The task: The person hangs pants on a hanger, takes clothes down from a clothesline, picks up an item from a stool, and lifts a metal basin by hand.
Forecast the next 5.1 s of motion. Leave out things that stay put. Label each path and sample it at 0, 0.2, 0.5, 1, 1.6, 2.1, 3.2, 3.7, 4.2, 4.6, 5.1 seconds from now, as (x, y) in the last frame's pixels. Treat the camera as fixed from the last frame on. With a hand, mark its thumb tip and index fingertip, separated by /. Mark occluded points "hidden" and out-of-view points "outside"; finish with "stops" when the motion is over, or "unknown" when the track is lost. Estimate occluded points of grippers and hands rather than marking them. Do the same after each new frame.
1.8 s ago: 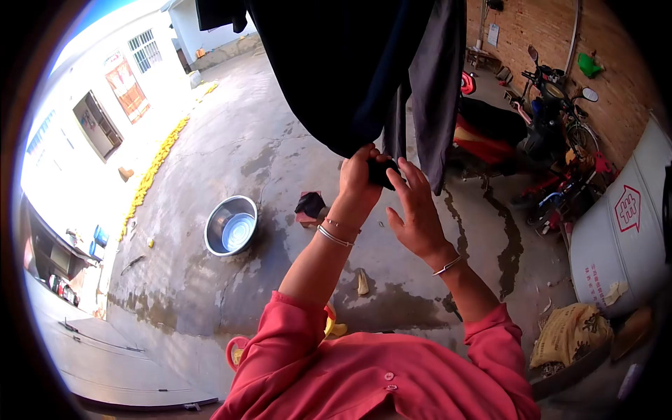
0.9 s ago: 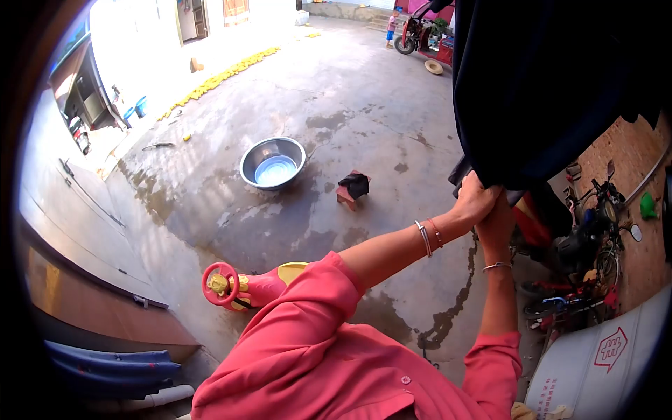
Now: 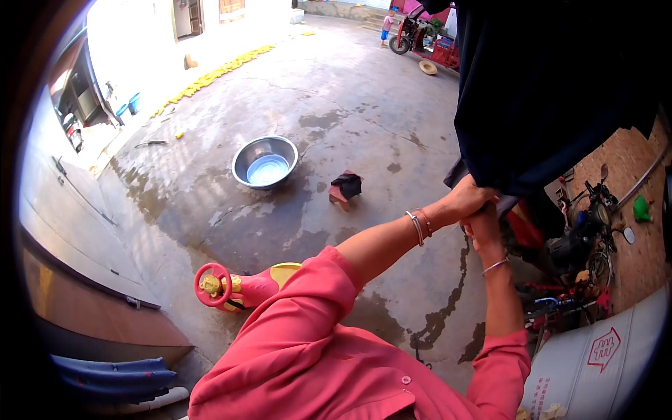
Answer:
dark navy garment: (546, 73) (544, 81) (534, 97) (519, 121) (511, 132) (503, 134) (529, 114) (535, 119) (553, 177) stops
left hand: (497, 190)/(498, 192) (491, 190)/(490, 194) (488, 191)/(486, 196) (458, 202)/(456, 192) (402, 186)/(402, 181) (381, 187)/(381, 182) (422, 223)/(424, 220) (424, 229)/(429, 226) (345, 222)/(346, 223) (343, 210)/(343, 212) (358, 182)/(358, 184)
right hand: (464, 206)/(467, 210) (459, 218)/(466, 209) (453, 219)/(459, 208) (482, 217)/(486, 214) (507, 236)/(507, 225) (515, 253)/(517, 248) (450, 231)/(458, 219) (446, 229)/(456, 216) (517, 243)/(522, 240) (495, 186)/(490, 177) (523, 160)/(519, 150)

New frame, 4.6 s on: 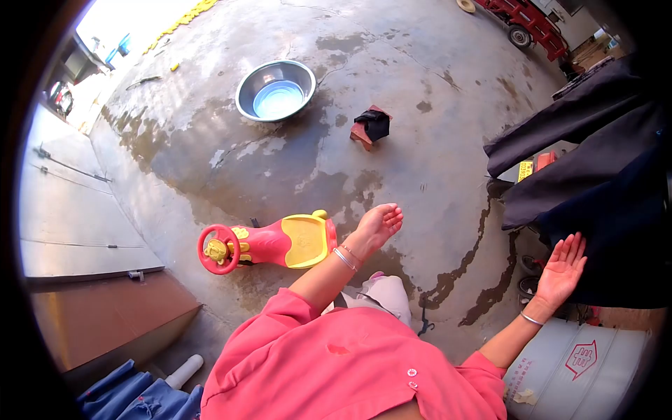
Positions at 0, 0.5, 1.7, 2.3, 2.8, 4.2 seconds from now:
small black cloth bundle: (373, 124) (373, 124) (373, 124) (365, 103) (363, 98) (321, 88)
left hand: (394, 205)/(395, 207) (408, 153)/(408, 155) (340, 100)/(340, 100) (350, 97)/(350, 100) (348, 83)/(349, 85) (257, 107)/(255, 114)
right hand: (587, 259)/(583, 236) (605, 204)/(604, 191) (379, 107)/(382, 104) (368, 100)/(368, 100) (383, 85)/(381, 86) (307, 77)/(310, 78)

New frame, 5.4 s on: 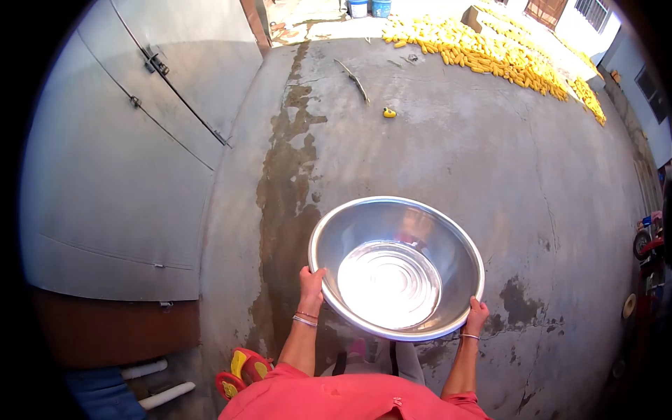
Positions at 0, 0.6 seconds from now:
round metal basin: (396, 269) (359, 111)
left hand: (325, 269)/(322, 265) (296, 115)/(293, 116)
right hand: (474, 297)/(472, 299) (431, 110)/(432, 114)

